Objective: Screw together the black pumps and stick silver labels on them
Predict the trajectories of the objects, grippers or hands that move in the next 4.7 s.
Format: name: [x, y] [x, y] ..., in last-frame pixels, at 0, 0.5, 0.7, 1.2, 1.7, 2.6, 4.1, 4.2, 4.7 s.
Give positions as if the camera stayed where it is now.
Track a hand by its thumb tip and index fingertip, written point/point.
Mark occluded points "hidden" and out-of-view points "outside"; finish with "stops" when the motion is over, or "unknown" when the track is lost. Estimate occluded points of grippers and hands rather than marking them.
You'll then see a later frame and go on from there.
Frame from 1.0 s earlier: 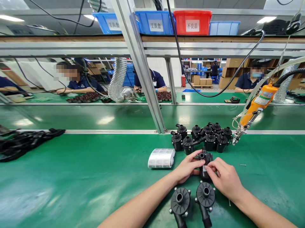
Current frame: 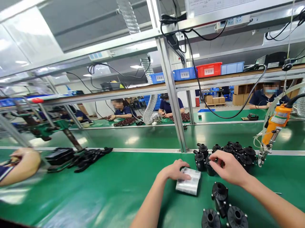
roll of silver labels: [189, 181] [190, 173] [190, 173] [190, 168] [194, 170] [197, 171] [210, 180] stops
black pump: [211, 167] hidden hidden hidden hidden hidden hidden hidden [228, 165]
left hand: [189, 181]/[189, 169] [191, 164]/[189, 156] [192, 159]/[189, 160] [190, 155]/[188, 158] [194, 156]/[191, 153] [193, 155]/[192, 149] [215, 176]/[213, 159] [217, 176]/[215, 160] [226, 164]/[224, 154]
right hand: [212, 163]/[211, 164] [197, 165]/[196, 166] [197, 163]/[196, 164] [198, 156]/[199, 160] [200, 158]/[197, 153] [201, 153]/[209, 137] [218, 145]/[227, 131] [226, 151]/[236, 136] [246, 166]/[254, 150]

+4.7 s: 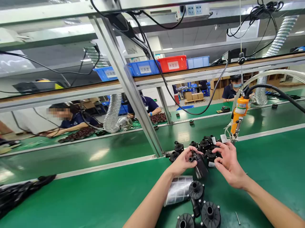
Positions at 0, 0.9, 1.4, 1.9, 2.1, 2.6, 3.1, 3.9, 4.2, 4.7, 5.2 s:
black pump: [200, 165] [198, 167] [196, 166] [201, 167] [210, 179] stops
black pump: hidden hidden hidden [211, 155] [211, 156] [209, 158] [202, 158] [205, 163] [205, 164] [204, 156] [214, 188]
left hand: [200, 164]/[198, 153] [206, 166]/[205, 144] [206, 167]/[205, 143] [207, 181]/[215, 159] [205, 186]/[217, 176] [206, 164]/[204, 147] [199, 156]/[198, 143] [203, 160]/[204, 146] [203, 160]/[203, 146] [204, 162]/[202, 144] [206, 176]/[208, 165]
right hand: [217, 161]/[223, 144] [211, 168]/[215, 147] [212, 171]/[213, 151] [218, 167]/[219, 143] [216, 157]/[219, 141] [208, 161]/[218, 141] [211, 165]/[219, 144] [210, 163]/[212, 146] [211, 163]/[211, 147] [210, 161]/[219, 140] [221, 149]/[224, 138]

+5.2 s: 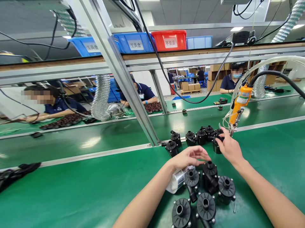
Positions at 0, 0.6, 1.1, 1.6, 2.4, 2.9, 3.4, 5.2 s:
roll of silver labels: [178, 180] [178, 180] [178, 180] [178, 180] [178, 180] [179, 175] [166, 176] [153, 173]
black pump: [218, 143] [201, 150] [202, 148] [202, 149] [212, 149] [217, 165] hidden hidden
left hand: [203, 165]/[205, 154] [201, 148]/[201, 138] [201, 144]/[199, 139] [202, 145]/[199, 139] [199, 154]/[200, 144] [182, 179]/[181, 163] [169, 164]/[171, 162] [167, 161]/[167, 167]
right hand: [218, 139]/[221, 129] [211, 145]/[212, 150] [207, 149]/[208, 155] [207, 152]/[208, 154] [209, 155]/[211, 144] [225, 158]/[216, 154] [179, 157]/[179, 158] unknown

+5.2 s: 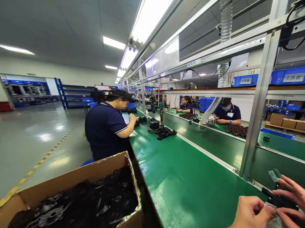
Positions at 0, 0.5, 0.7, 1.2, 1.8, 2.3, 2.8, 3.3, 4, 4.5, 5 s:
roll of silver labels: [274, 218] hidden hidden hidden outside stops
black pump: hidden hidden hidden hidden hidden [279, 206] [257, 184] [256, 184] [260, 188] outside outside
left hand: [279, 214]/[270, 219] [276, 217]/[265, 204] unknown

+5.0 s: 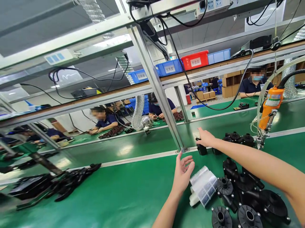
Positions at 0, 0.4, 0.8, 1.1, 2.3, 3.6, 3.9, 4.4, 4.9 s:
black pump: [202, 148] [191, 165] [187, 164] [186, 163] [189, 165] [180, 157] stops
black pump: [217, 151] hidden hidden hidden hidden [200, 158] [190, 166] [185, 166] [185, 166]
left hand: [193, 162]/[183, 152] [196, 176]/[180, 151] [197, 172]/[173, 152] [199, 172]/[174, 153] [195, 172]/[184, 151] [204, 177]/[188, 152] [202, 175]/[186, 154] [197, 175]/[182, 155] [197, 175]/[181, 155]
right hand: [196, 142]/[195, 132] [191, 148]/[187, 136] [188, 158]/[192, 165] [188, 163]/[191, 168] [198, 154]/[191, 147] [200, 144]/[197, 134] [188, 147]/[190, 146] [187, 161]/[196, 167] [189, 162]/[195, 168]

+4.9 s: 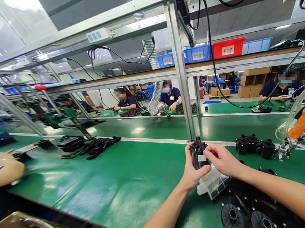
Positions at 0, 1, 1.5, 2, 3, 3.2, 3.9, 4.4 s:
roll of silver labels: [213, 183] [213, 183] [213, 169] [213, 166] [211, 166] [211, 164] [212, 167] [211, 168]
black pump: [199, 155] [213, 145] [208, 149] [208, 149] [208, 149] [208, 149] hidden hidden
left hand: [210, 166]/[195, 145] [220, 193]/[212, 158] [209, 168]/[212, 160] [208, 158]/[208, 156] [206, 155]/[204, 156] [205, 153]/[203, 155] [202, 152]/[201, 156] [203, 155]/[200, 163]
right hand: [203, 152]/[208, 159] [213, 151]/[214, 140] [220, 161]/[216, 154] [216, 158]/[216, 158] [213, 154]/[216, 159] [213, 152]/[216, 158] [214, 151]/[209, 139] [206, 152]/[206, 129]

